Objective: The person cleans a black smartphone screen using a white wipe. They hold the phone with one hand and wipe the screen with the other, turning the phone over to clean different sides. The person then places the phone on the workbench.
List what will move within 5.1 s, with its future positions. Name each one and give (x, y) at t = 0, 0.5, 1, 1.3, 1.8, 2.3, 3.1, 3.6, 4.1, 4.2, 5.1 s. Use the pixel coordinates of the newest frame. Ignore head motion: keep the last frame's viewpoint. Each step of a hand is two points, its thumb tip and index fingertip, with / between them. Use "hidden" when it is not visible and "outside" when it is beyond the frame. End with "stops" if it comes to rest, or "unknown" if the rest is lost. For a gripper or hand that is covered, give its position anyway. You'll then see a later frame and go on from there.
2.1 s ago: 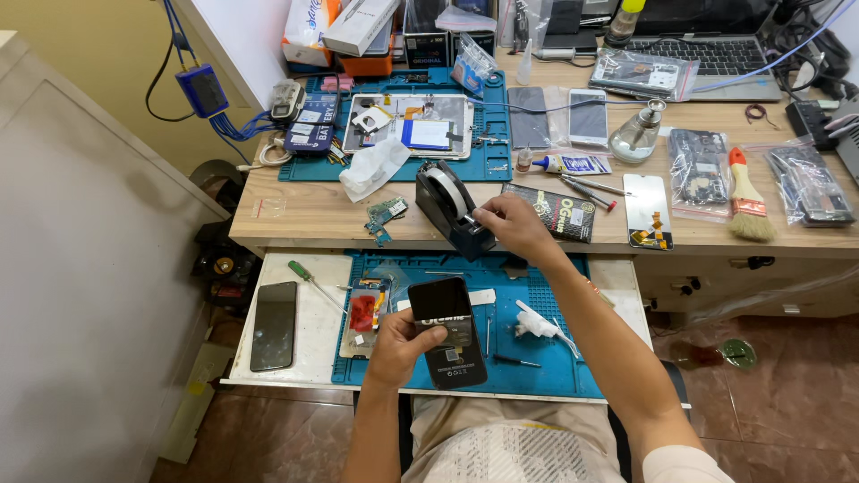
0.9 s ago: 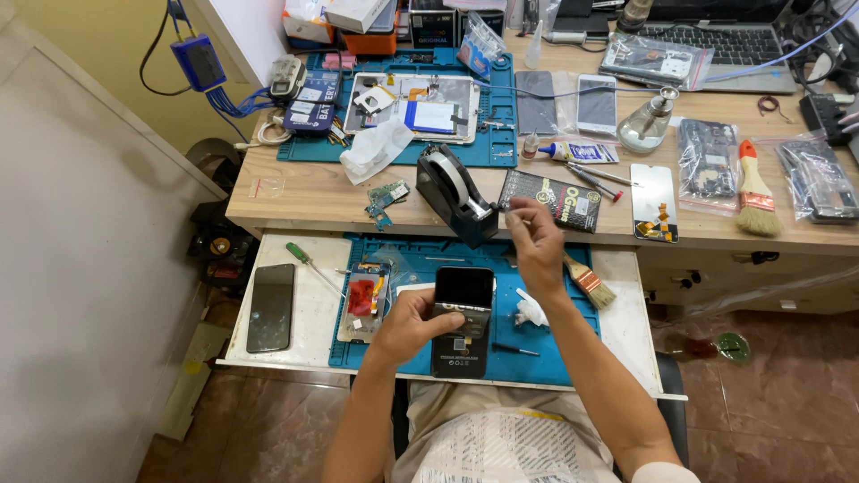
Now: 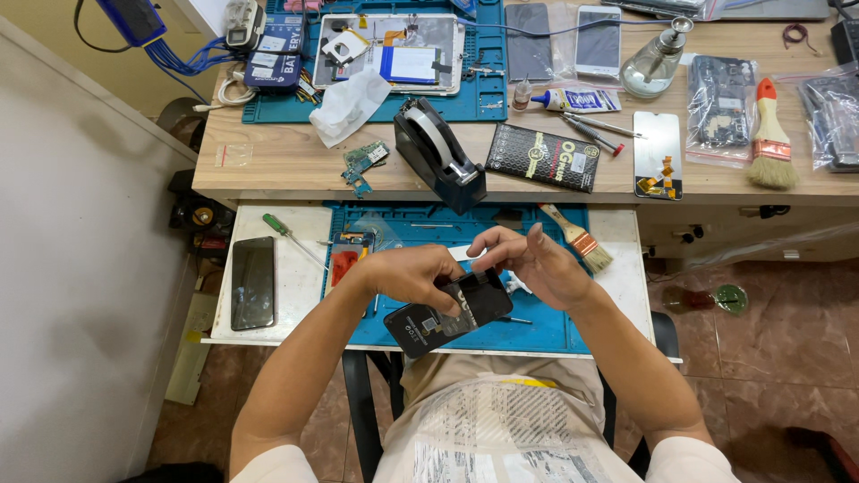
black smartphone with printed film: (450, 314) (449, 313) (448, 313) (448, 312) (444, 303) (446, 259) (454, 248) (450, 234) (447, 229) (448, 236) (461, 253)
left hand: (465, 316)/(462, 316) (464, 314)/(464, 313) (464, 312)/(462, 313) (466, 311)/(460, 311) (455, 310)/(447, 307) (442, 287)/(440, 277) (465, 260)/(458, 245) (452, 258)/(450, 236) (455, 261)/(452, 244) (453, 263)/(452, 245) (470, 289)/(465, 265)
right hand: (543, 228)/(478, 272) (497, 264)/(476, 270) (483, 280)/(475, 270) (479, 286)/(476, 268) (471, 274)/(470, 271) (477, 268)/(496, 199) (471, 252)/(469, 270) (464, 276)/(457, 237) (465, 299)/(466, 222) (465, 288)/(468, 222) (489, 271)/(475, 240)

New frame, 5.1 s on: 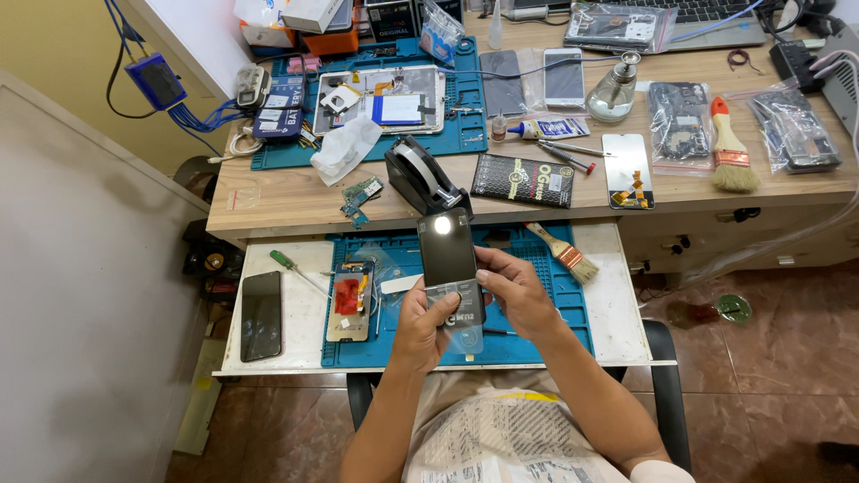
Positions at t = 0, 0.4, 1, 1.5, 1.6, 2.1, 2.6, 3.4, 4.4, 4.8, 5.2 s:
black smartphone with printed film: (451, 268) (451, 269) (453, 271) (449, 274) (450, 276) (449, 275) (448, 277) (459, 253) (479, 270) (488, 262) (492, 263)
left hand: (461, 300)/(456, 279) (462, 303)/(456, 283) (464, 303)/(460, 285) (457, 305)/(455, 287) (457, 306)/(456, 288) (454, 306)/(458, 285) (456, 308)/(454, 291) (459, 282)/(465, 265) (479, 285)/(491, 269) stops
right hand: (478, 283)/(464, 256) (481, 276)/(465, 256) (499, 248)/(479, 243) (497, 287)/(467, 277) (505, 273)/(470, 257) (490, 292)/(467, 282) (474, 293)/(468, 272) (500, 253)/(463, 249) (498, 242)/(467, 259) (507, 221)/(482, 232) (522, 218)/(486, 235)

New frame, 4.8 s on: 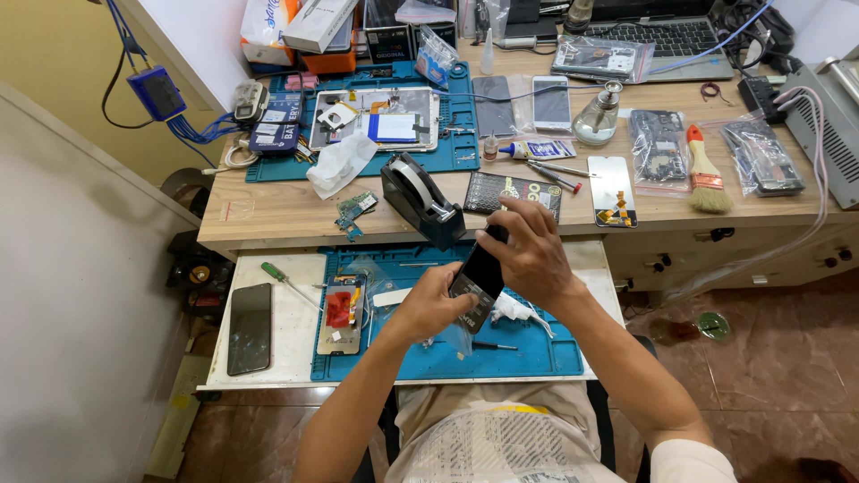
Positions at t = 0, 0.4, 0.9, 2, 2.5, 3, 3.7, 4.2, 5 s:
black smartphone with printed film: (481, 278) (484, 279) (489, 284) (494, 293) (497, 294) (481, 305) (493, 295) (500, 294) (484, 271)
left hand: (472, 304)/(486, 285) (472, 307)/(487, 291) (478, 312)/(493, 293) (482, 319)/(498, 300) (487, 322)/(502, 309) (492, 320)/(504, 307) (513, 326)/(516, 312) (491, 318)/(500, 302) (491, 308)/(492, 288)
right hand: (500, 238)/(476, 248) (514, 235)/(480, 251) (512, 238)/(506, 231) (485, 294)/(487, 255) (509, 253)/(516, 261) (467, 324)/(469, 291) (481, 297)/(489, 276) (525, 253)/(497, 259) (549, 254)/(544, 241)

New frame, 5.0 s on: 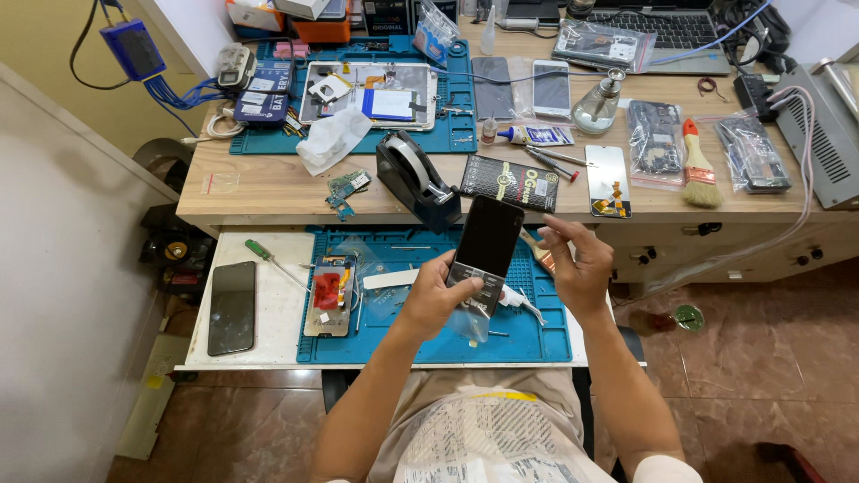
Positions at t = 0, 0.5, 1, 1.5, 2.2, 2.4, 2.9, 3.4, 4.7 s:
black smartphone with printed film: (483, 255) (432, 258) (399, 252) (405, 259) (441, 274) (450, 280) (457, 282) (446, 282) (434, 279)
small crumpled white wipe: (511, 297) (511, 297) (511, 297) (499, 294) (448, 264) (442, 238) (458, 200) (447, 275) (483, 221)
left hand: (488, 292)/(490, 272) (445, 286)/(441, 270) (411, 284)/(403, 268) (419, 292)/(409, 278) (459, 307)/(453, 294) (467, 311)/(462, 296) (473, 317)/(471, 301) (462, 312)/(459, 296) (452, 308)/(445, 298)
right hand: (549, 239)/(544, 226) (485, 230)/(477, 217) (513, 239)/(512, 213) (491, 314)/(492, 290) (475, 277)/(457, 266) (463, 240)/(451, 243) (480, 209)/(467, 205) (467, 272)/(454, 273) (501, 223)/(487, 212)

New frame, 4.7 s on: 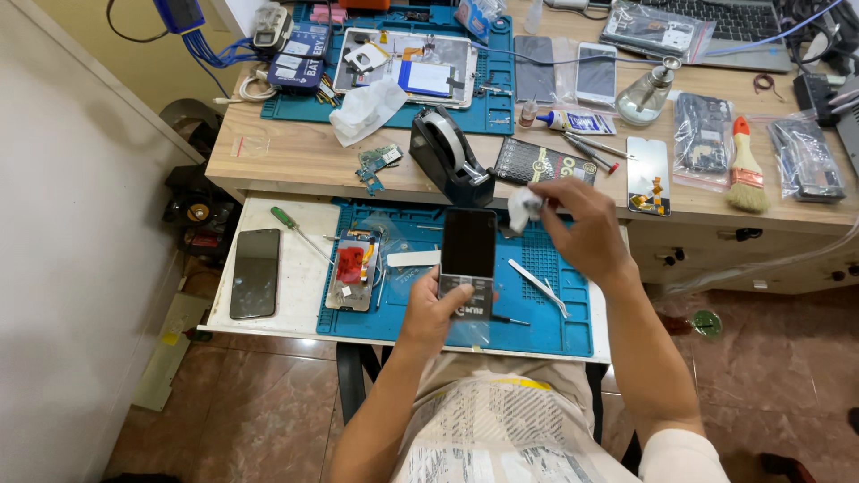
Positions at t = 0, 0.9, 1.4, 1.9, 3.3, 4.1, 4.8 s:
black smartphone with printed film: (467, 263) (431, 240) (430, 241) (431, 241) (447, 250) (442, 251) (432, 249)
small crumpled white wipe: (522, 207) (498, 249) stops
left hand: (483, 294)/(476, 283) (441, 275)/(436, 257) (440, 272)/(433, 255) (441, 272)/(435, 252) (459, 285)/(451, 269) (457, 285)/(452, 267) (447, 286)/(439, 268)
right hand: (538, 211)/(525, 198) (483, 170)/(480, 171) (473, 164)/(474, 172) (483, 194)/(484, 200) (482, 252)/(482, 182) (473, 255)/(471, 187) (466, 257)/(460, 259)

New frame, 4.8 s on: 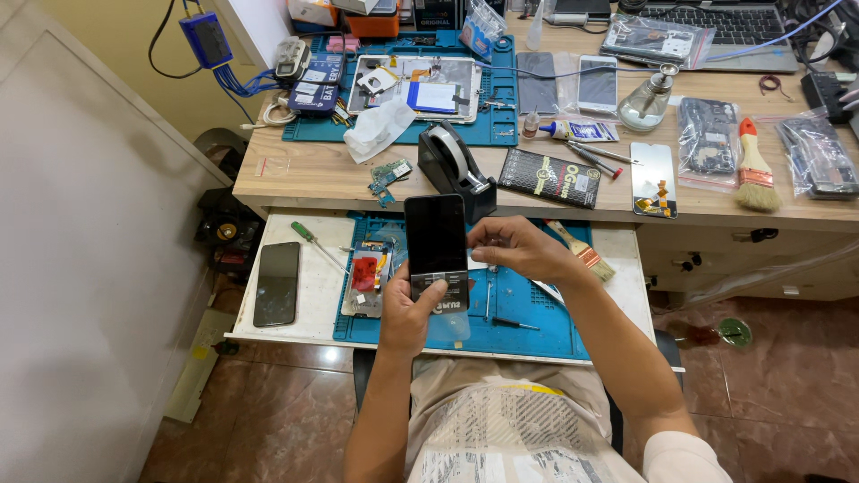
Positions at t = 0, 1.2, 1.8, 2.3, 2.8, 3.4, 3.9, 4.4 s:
black smartphone with printed film: (438, 252) (409, 273) (416, 282) (426, 283) (442, 278) (474, 299) (470, 302) (470, 306)
left hand: (452, 287)/(445, 270) (408, 310)/(398, 289) (406, 322)/(401, 305) (414, 323)/(408, 303) (423, 316)/(425, 292) (441, 317)/(466, 295) stops
right hand: (472, 261)/(466, 263) (490, 184)/(487, 177) (473, 175)/(474, 181) (483, 201)/(483, 208) (497, 201)/(496, 205) (542, 254)/(482, 279) (528, 253)/(477, 280) (511, 264)/(473, 281)

